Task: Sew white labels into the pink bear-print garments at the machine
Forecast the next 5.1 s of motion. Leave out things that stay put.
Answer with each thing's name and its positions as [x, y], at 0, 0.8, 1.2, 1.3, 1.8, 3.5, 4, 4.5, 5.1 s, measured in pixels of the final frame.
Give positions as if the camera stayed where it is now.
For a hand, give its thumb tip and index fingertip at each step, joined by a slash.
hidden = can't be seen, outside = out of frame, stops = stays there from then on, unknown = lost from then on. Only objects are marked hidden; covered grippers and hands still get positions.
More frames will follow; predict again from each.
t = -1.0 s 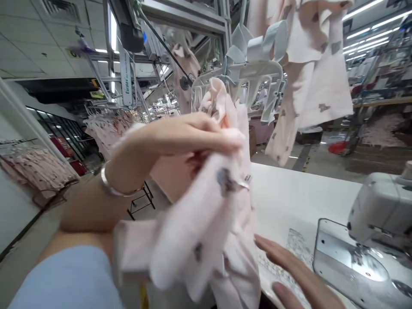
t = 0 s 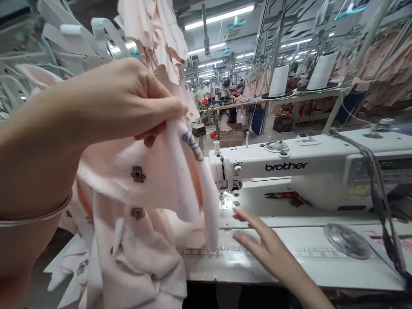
pink bear-print garment: [132, 202] [146, 208] [163, 225] [177, 230] [170, 219] [131, 185] stops
white label: hidden hidden hidden hidden hidden hidden [145, 128] [222, 213] [225, 210]
left hand: [183, 113]/[154, 136] [269, 205]/[255, 208] [275, 224]/[259, 213] [277, 181]/[250, 184] unknown
right hand: [239, 233]/[235, 213] [325, 224]/[311, 228] [380, 207]/[356, 220] [399, 196]/[372, 217] [316, 255]/[289, 238] unknown

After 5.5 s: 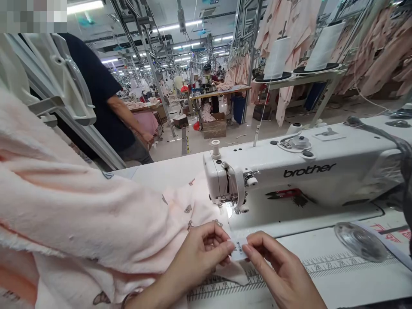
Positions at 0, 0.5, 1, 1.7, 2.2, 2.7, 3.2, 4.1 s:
pink bear-print garment: [90, 227] [103, 229] [109, 225] [116, 225] [118, 225] [115, 227] [116, 222] [120, 222]
white label: [238, 250] [217, 223] [221, 223] [223, 226] stops
left hand: [239, 243]/[227, 247] [217, 223]/[214, 230] [215, 219]/[218, 221] [220, 223]/[219, 227] [220, 222]/[219, 226] [219, 223]/[218, 223] [224, 259]/[226, 231] [222, 257]/[228, 230]
right hand: [248, 247]/[248, 258] [243, 254]/[239, 252] [232, 239]/[232, 248] [231, 244]/[231, 229] [232, 242]/[231, 228] [232, 242]/[230, 228] [232, 242]/[230, 228] [243, 241]/[231, 226]

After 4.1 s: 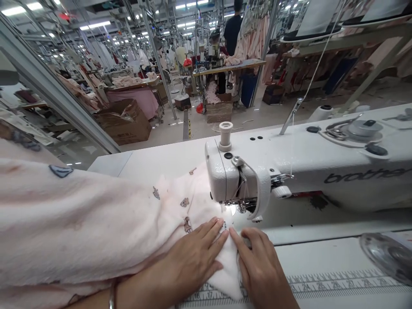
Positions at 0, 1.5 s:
pink bear-print garment: [97, 223] [101, 214]
white label: [225, 226] [221, 208]
left hand: [220, 263]/[229, 233] [214, 231]/[218, 210]
right hand: [246, 248]/[232, 229] [255, 237]/[230, 215]

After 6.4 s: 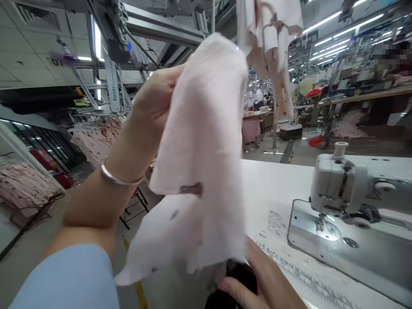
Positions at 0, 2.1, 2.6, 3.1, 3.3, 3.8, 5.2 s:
pink bear-print garment: [203, 172] [241, 150] [241, 150] [241, 150] [241, 150] [241, 150] [237, 166]
white label: hidden hidden [241, 120] [348, 221] [339, 221] [333, 224] hidden

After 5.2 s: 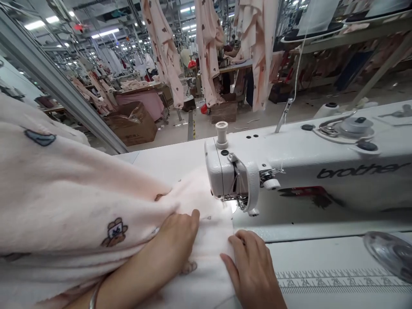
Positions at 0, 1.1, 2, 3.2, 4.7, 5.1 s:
pink bear-print garment: [103, 210] [108, 213] [105, 214] [104, 214] [110, 205] [110, 206]
white label: hidden [226, 223] [225, 223] [226, 223] [222, 210] [222, 209]
left hand: [188, 236]/[202, 221] [223, 218]/[222, 223] [221, 218]/[220, 222] [221, 258]/[227, 230] [213, 244]/[223, 219] [215, 245]/[222, 219]
right hand: [230, 252]/[230, 242] [236, 245]/[234, 228] [236, 246]/[233, 229] [235, 245]/[233, 229] [227, 232]/[226, 217] [229, 233]/[229, 216]

